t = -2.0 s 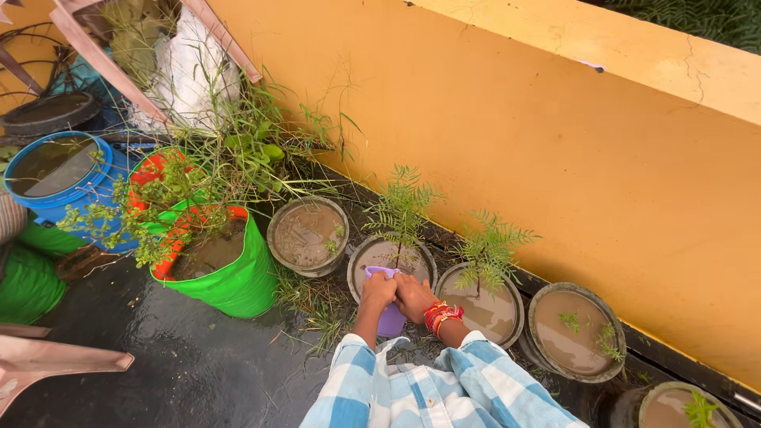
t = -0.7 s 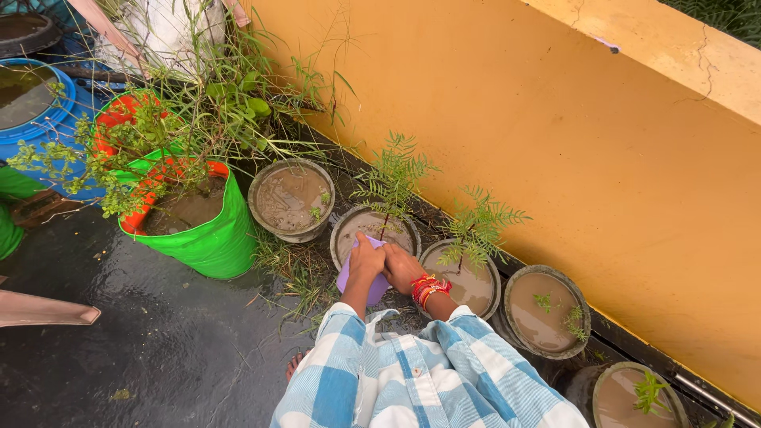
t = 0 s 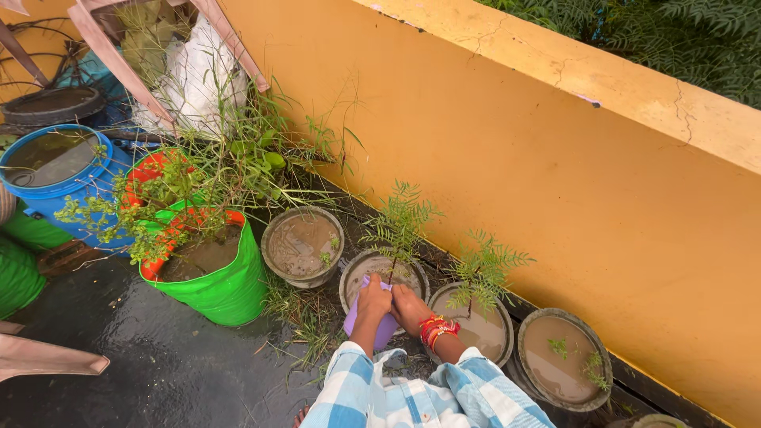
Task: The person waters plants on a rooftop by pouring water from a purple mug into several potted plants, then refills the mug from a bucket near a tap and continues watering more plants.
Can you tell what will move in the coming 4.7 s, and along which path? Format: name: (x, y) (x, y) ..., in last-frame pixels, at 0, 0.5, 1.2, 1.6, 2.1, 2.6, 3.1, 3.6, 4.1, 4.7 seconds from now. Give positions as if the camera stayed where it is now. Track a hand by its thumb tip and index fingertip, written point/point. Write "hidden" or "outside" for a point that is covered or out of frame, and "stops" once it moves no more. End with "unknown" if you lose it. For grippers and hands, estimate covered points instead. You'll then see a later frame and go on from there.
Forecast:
purple plastic mug: (370, 315) (374, 309) (368, 309) (362, 302) (372, 318) (383, 301) (385, 279) (381, 261) (388, 247) (412, 339)
left hand: (386, 288)/(378, 276) (383, 285)/(377, 275) (392, 298)/(384, 293) (386, 297)/(379, 292) (381, 282)/(380, 283) (401, 262)/(391, 264) (406, 235)/(394, 237) (403, 212)/(391, 218) (411, 208)/(393, 200) (401, 319)/(390, 323)
right hand: (389, 305)/(394, 295) (390, 300)/(395, 289) (396, 315)/(394, 301) (389, 313)/(387, 300) (393, 309)/(391, 288) (402, 283)/(391, 269) (405, 256)/(393, 248) (404, 236)/(395, 234) (407, 227)/(412, 222) (391, 356)/(405, 347)

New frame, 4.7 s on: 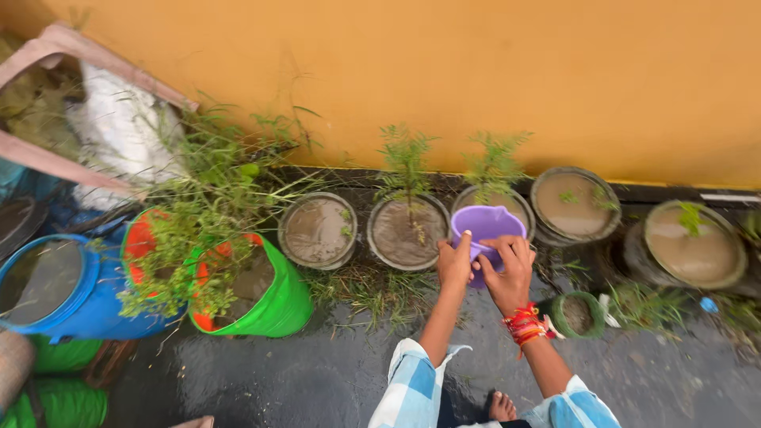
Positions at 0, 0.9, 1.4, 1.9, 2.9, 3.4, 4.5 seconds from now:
purple plastic mug: (487, 238) outside outside hidden hidden hidden hidden
left hand: (467, 230)/(455, 241) outside outside unknown
right hand: (482, 257)/(491, 242) outside outside unknown

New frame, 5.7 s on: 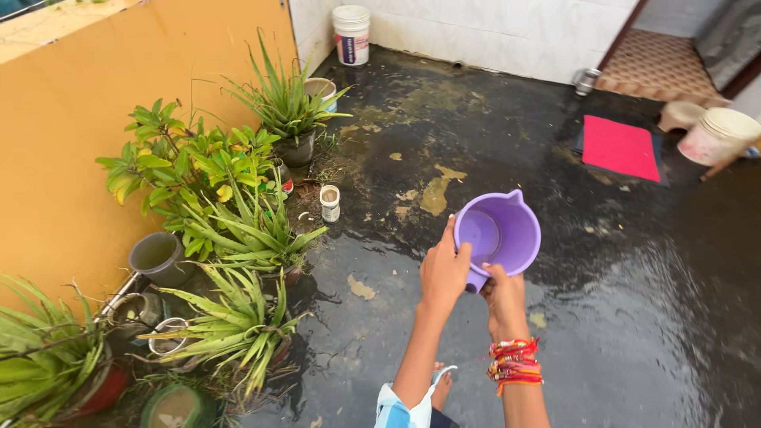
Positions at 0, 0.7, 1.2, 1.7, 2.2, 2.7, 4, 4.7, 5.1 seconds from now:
purple plastic mug: (496, 235) (470, 113) (476, 28) outside outside outside outside outside outside
left hand: (466, 243)/(448, 215) (449, 122)/(432, 119) (461, 39)/(452, 41) outside outside outside outside outside outside
right hand: (487, 262)/(491, 252) (477, 132)/(475, 129) (485, 41)/(483, 39) outside outside outside outside outside outside

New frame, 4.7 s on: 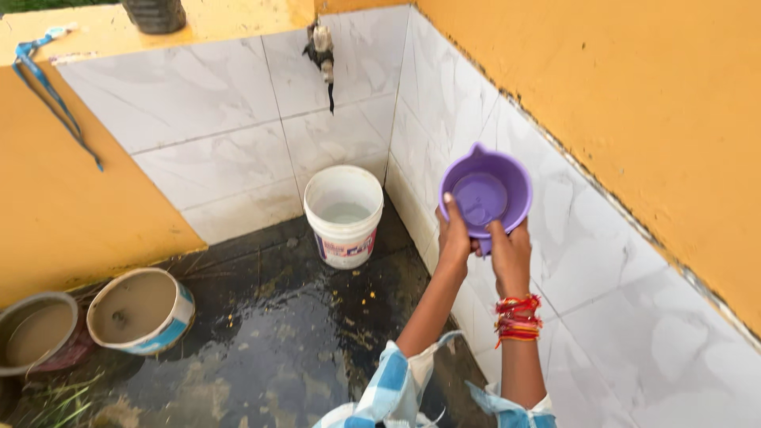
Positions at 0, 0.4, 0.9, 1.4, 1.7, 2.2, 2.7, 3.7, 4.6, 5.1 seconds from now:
purple plastic mug: (485, 195) (421, 175) (397, 213) (408, 211) (412, 248) (440, 295) (447, 278) (421, 237) (180, 187) (130, 214)
left hand: (447, 193)/(453, 201) (404, 198)/(433, 194) (381, 220)/(411, 229) (411, 204)/(400, 231) (416, 246)/(404, 270) (382, 339)/(372, 339) (379, 343)/(372, 338) (415, 247)/(394, 254) (197, 189)/(193, 231) (149, 215)/(154, 253)
right hand: (492, 220)/(500, 202) (440, 176)/(452, 166) (400, 220)/(411, 223) (401, 215)/(410, 219) (406, 252)/(425, 255) (437, 290)/(443, 298) (443, 276)/(443, 281) (427, 257)/(425, 254) (199, 182)/(202, 187) (148, 207)/(149, 211)

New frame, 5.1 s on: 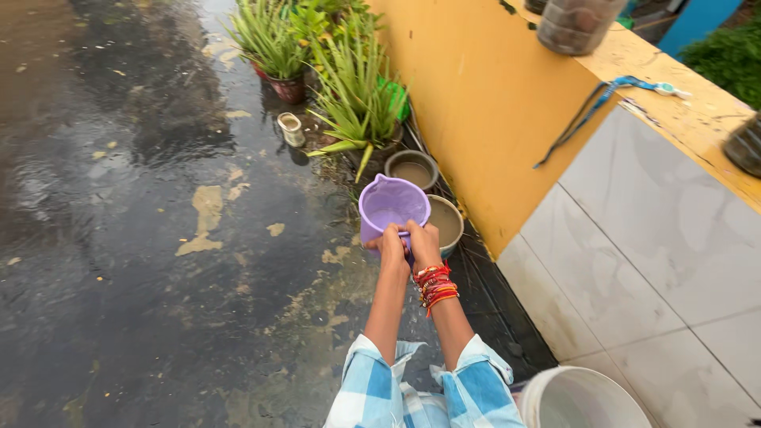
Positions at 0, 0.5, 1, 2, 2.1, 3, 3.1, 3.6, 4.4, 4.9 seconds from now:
purple plastic mug: (394, 212) (342, 189) (265, 198) (168, 95) (170, 88) (161, 15) (164, 13) outside outside outside
left hand: (400, 226)/(369, 244) (352, 203)/(324, 232) (281, 209)/(261, 243) (179, 105)/(177, 131) (179, 98)/(169, 132) (157, 22)/(152, 54) (159, 17)/(153, 49) outside outside outside
right hand: (407, 224)/(404, 227) (359, 197)/(356, 200) (285, 203)/(281, 204) (181, 95)/(181, 98) (182, 89)/(183, 92) (161, 20)/(166, 23) (162, 13)/(168, 16) outside outside outside

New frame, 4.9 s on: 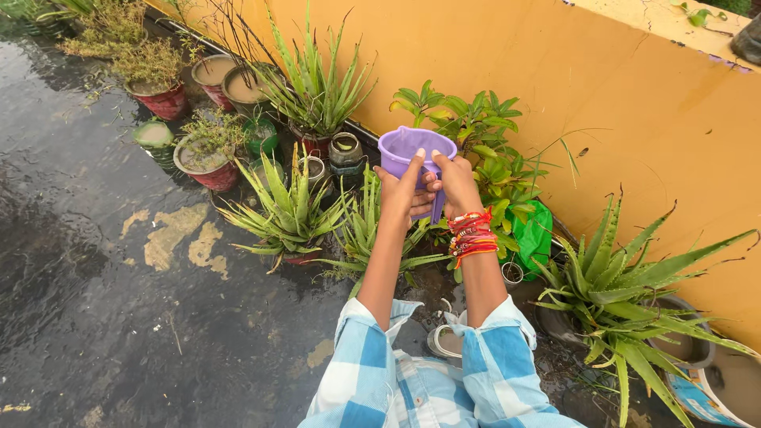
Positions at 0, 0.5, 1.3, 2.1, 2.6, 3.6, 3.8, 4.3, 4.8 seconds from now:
purple plastic mug: (416, 163) (409, 171) (413, 172) (417, 173) (417, 175) (419, 177) (418, 179) stops
left hand: (420, 155)/(373, 171) (412, 158)/(367, 169) (417, 154)/(372, 163) (420, 150)/(389, 154) (420, 152)/(397, 155) (422, 154)/(407, 160) stops

